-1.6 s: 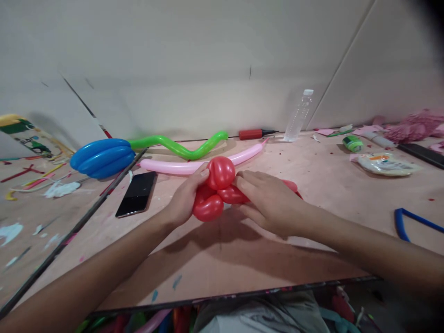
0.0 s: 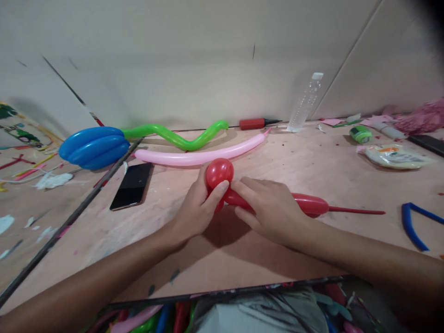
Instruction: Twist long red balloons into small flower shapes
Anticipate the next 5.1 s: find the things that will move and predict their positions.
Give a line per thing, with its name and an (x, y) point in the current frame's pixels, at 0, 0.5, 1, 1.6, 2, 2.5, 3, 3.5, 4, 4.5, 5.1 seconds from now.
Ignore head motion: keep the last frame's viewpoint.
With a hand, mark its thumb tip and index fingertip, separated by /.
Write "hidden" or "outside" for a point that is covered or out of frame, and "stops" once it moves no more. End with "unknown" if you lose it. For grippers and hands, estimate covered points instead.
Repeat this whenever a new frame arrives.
long red balloon: (237, 200) (246, 197) (251, 183) (277, 217) (252, 218) (257, 224) (223, 233) (227, 244) (224, 199) (226, 200) (238, 221)
left hand: (226, 179)/(224, 169) (211, 180)/(212, 159) (245, 204)/(231, 159) (235, 202)/(235, 176) (229, 189)/(213, 164) (254, 213)/(258, 191) (240, 204)/(242, 186) (250, 220)/(253, 192) (216, 173)/(214, 170) (216, 173)/(219, 180) (225, 178)/(225, 194)
right hand: (236, 205)/(231, 196) (232, 200)/(228, 185) (241, 188)/(241, 179) (220, 185)/(220, 165) (230, 170)/(233, 160) (239, 166)/(248, 165) (250, 162)/(252, 153) (236, 189)/(236, 168) (243, 171)/(243, 149) (218, 215)/(226, 218) (214, 206)/(216, 225)

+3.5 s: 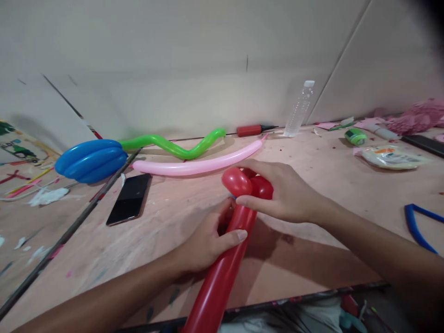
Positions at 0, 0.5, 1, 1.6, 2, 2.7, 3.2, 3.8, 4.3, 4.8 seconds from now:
long red balloon: (229, 257) (224, 209) (226, 210) (239, 232) (238, 229) (248, 238) (272, 264) (256, 250) (221, 215) (225, 215)
left hand: (252, 230)/(253, 200) (215, 182)/(213, 179) (214, 183)/(218, 189) (224, 187)/(225, 203) (212, 180)/(215, 185) (223, 191)/(232, 204) (227, 192)/(227, 206) (214, 180)/(218, 195) (214, 188)/(217, 199) (211, 183)/(212, 191)
right hand: (236, 199)/(235, 176) (242, 180)/(241, 157) (218, 226)/(227, 229) (214, 217)/(217, 237) (219, 213)/(225, 224) (217, 206)/(230, 237) (214, 208)/(232, 231) (215, 218)/(221, 227) (218, 228)/(228, 245) (216, 232)/(223, 235)

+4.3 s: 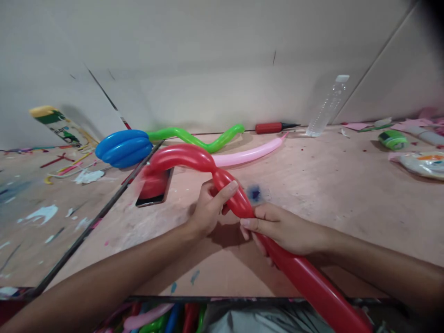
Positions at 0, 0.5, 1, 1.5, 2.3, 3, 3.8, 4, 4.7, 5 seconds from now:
long red balloon: (243, 208) (246, 209) (271, 185) (254, 180) (230, 167) (247, 182) (258, 211) (259, 213) (266, 181) (261, 204)
left hand: (239, 181)/(239, 193) (235, 176)/(233, 184) (231, 176)/(247, 217) (231, 191)/(222, 191) (199, 176)/(200, 164) (241, 195)/(236, 177) (264, 224)/(261, 210) (259, 223)/(257, 220) (248, 198)/(242, 201) (262, 217)/(260, 217)
right hand: (239, 220)/(248, 237) (238, 223)/(243, 227) (292, 188)/(285, 181) (284, 181)/(290, 184) (289, 172)/(291, 181) (282, 189)/(272, 160) (264, 217)/(261, 212) (267, 217)/(262, 216) (277, 189)/(267, 172) (263, 212)/(249, 199)

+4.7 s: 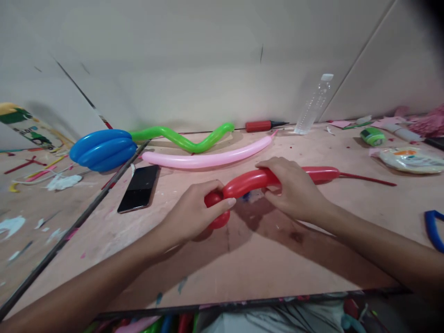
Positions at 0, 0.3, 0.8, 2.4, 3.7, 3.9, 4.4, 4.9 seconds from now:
long red balloon: (255, 179) (250, 204) (258, 193) (182, 232) (230, 212) (221, 205) (221, 206) (230, 215)
left hand: (236, 198)/(231, 201) (251, 217)/(249, 216) (251, 225)/(252, 225) (227, 219)/(226, 206) (221, 220)/(231, 197) (231, 210)/(232, 189) (221, 216)/(222, 202) (225, 224)/(228, 217)
right hand: (266, 188)/(256, 171) (253, 212)/(238, 199) (258, 198)/(248, 182) (243, 212)/(205, 193) (260, 212)/(224, 184) (252, 215)/(221, 178) (246, 208)/(225, 188) (250, 207)/(242, 206)

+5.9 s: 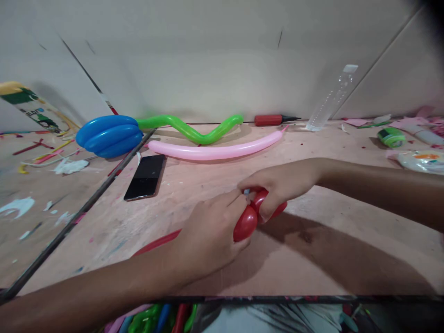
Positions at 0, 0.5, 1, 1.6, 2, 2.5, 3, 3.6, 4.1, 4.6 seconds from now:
long red balloon: (245, 224) (253, 241) (223, 190) (223, 239) (247, 233) (259, 244) (265, 189) (302, 185) (250, 181) (243, 188)
left hand: (246, 224)/(248, 215) (253, 236)/(255, 227) (234, 197)/(234, 195) (247, 215)/(248, 210) (251, 232)/(249, 222) (264, 235)/(271, 225) (286, 212)/(294, 163) (248, 156)/(239, 130) (244, 159)/(244, 157) (238, 162)/(231, 158)
right hand: (263, 219)/(251, 213) (264, 222)/(256, 227) (264, 177)/(245, 174) (258, 209)/(242, 182) (266, 212)/(268, 217) (272, 187)/(258, 206) (299, 130)/(266, 160) (270, 163)/(258, 157) (259, 192)/(248, 185) (252, 200)/(242, 186)

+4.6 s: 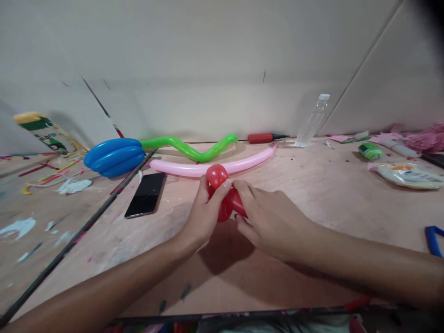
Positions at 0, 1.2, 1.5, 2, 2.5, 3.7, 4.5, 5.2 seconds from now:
long red balloon: (237, 203) (234, 196) (251, 193) (241, 211) (249, 209) (256, 210) (255, 200) (238, 208)
right hand: (245, 213)/(236, 201) (243, 200)/(240, 188) (252, 198)/(249, 190) (250, 220)/(239, 207) (246, 219)/(251, 215) (249, 218)/(249, 206) (257, 211)/(248, 194) (237, 237)/(232, 198)

